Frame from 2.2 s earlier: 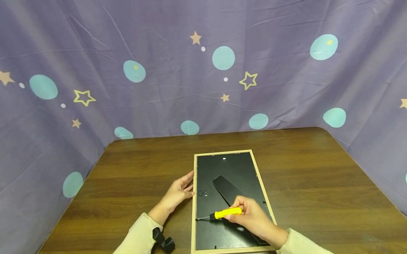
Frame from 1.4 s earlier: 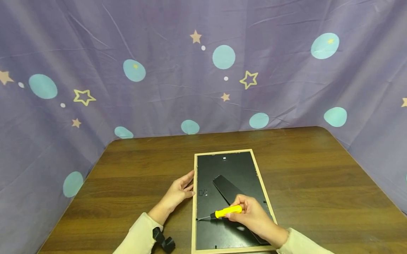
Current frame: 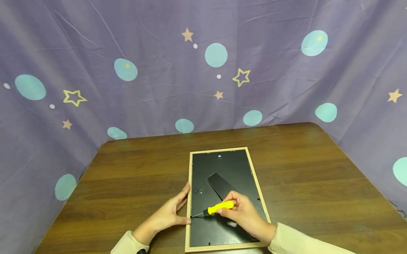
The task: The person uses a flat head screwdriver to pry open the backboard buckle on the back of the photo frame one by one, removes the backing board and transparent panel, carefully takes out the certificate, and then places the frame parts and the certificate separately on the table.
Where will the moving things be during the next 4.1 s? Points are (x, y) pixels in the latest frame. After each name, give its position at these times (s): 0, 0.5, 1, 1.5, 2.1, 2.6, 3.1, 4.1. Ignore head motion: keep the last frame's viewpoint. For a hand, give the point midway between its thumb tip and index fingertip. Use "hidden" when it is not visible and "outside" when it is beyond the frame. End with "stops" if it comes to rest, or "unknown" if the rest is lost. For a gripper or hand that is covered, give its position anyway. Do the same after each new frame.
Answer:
yellow-handled flat head screwdriver: (214, 209) (211, 204) (204, 201) (198, 201) (186, 200) (187, 199) (194, 198) (244, 171)
right hand: (216, 209) (209, 204) (200, 202) (192, 203) (180, 205) (181, 202) (188, 201) (242, 167)

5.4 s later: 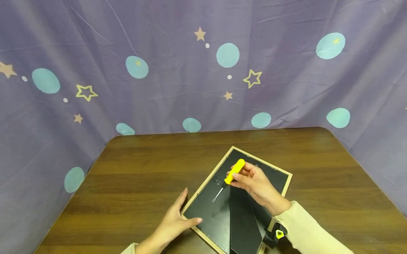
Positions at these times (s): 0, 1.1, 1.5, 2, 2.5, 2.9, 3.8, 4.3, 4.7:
yellow-handled flat head screwdriver: (230, 177) (225, 193) (229, 182) (230, 178) (232, 175) (222, 172) (222, 181) stops
wooden photo frame with black backing: (238, 200) (247, 199) (251, 197) (252, 197) (250, 200) (248, 207) stops
left hand: (189, 202) (196, 199) (194, 182) (198, 190) (195, 187) (195, 184) stops
right hand: (228, 173) (223, 189) (230, 181) (231, 176) (233, 172) (223, 172) (222, 181) stops

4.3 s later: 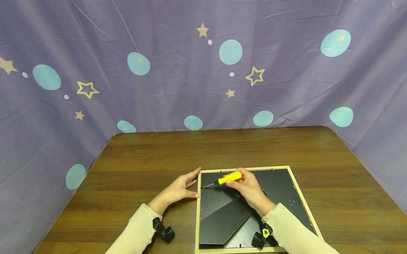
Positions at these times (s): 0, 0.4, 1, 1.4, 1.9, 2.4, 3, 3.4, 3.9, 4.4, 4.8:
yellow-handled flat head screwdriver: (223, 180) (223, 181) (222, 181) (221, 179) (216, 176) (207, 173) (203, 174) (213, 172) (220, 180) (216, 175) (212, 172)
right hand: (223, 181) (223, 182) (223, 182) (220, 180) (211, 176) (201, 175) (197, 177) (207, 171) (215, 179) (210, 174) (204, 171)

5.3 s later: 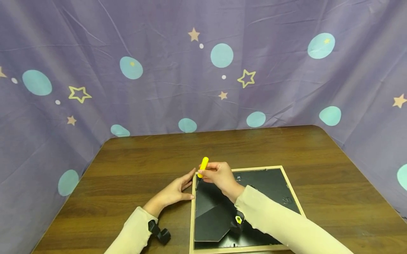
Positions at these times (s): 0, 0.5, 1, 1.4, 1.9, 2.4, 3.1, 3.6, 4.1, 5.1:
yellow-handled flat head screwdriver: (202, 171) (200, 170) (197, 169) (192, 170) (211, 167) (223, 170) (229, 172) (227, 174) (225, 172) (222, 171)
left hand: (191, 183) (191, 183) (190, 184) (191, 185) (191, 182) (198, 171) (194, 189) (197, 197) (189, 190) (196, 174)
right hand: (194, 170) (194, 170) (190, 171) (186, 172) (205, 166) (218, 167) (223, 169) (222, 171) (220, 169) (216, 170)

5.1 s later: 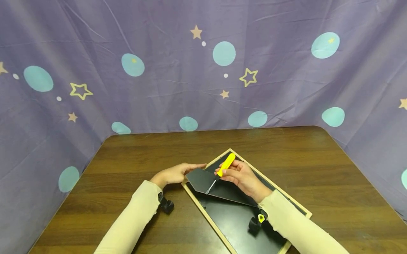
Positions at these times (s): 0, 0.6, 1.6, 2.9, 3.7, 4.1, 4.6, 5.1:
left hand: (196, 173) (181, 177) (197, 181) unknown
right hand: (216, 169) (217, 171) (216, 170) (218, 177) (218, 179) (217, 179) (214, 175) (210, 174)

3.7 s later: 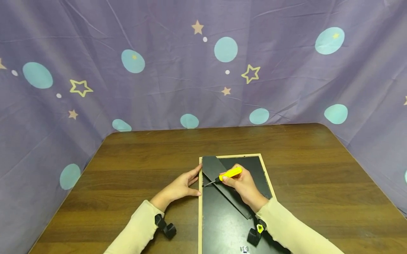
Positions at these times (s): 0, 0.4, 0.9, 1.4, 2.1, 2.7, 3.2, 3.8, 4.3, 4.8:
yellow-handled flat head screwdriver: (224, 176) (223, 176) (221, 173) (218, 172) (202, 169) (194, 167) (199, 167) (202, 168) (201, 168) (203, 165)
wooden photo frame with black backing: (240, 208) (240, 208) (240, 208) (240, 208) (240, 209) (240, 209) (240, 208) (240, 208) (240, 209) (230, 210)
right hand: (220, 177) (219, 177) (216, 173) (211, 172) (195, 171) (188, 171) (193, 171) (195, 172) (194, 171) (198, 169)

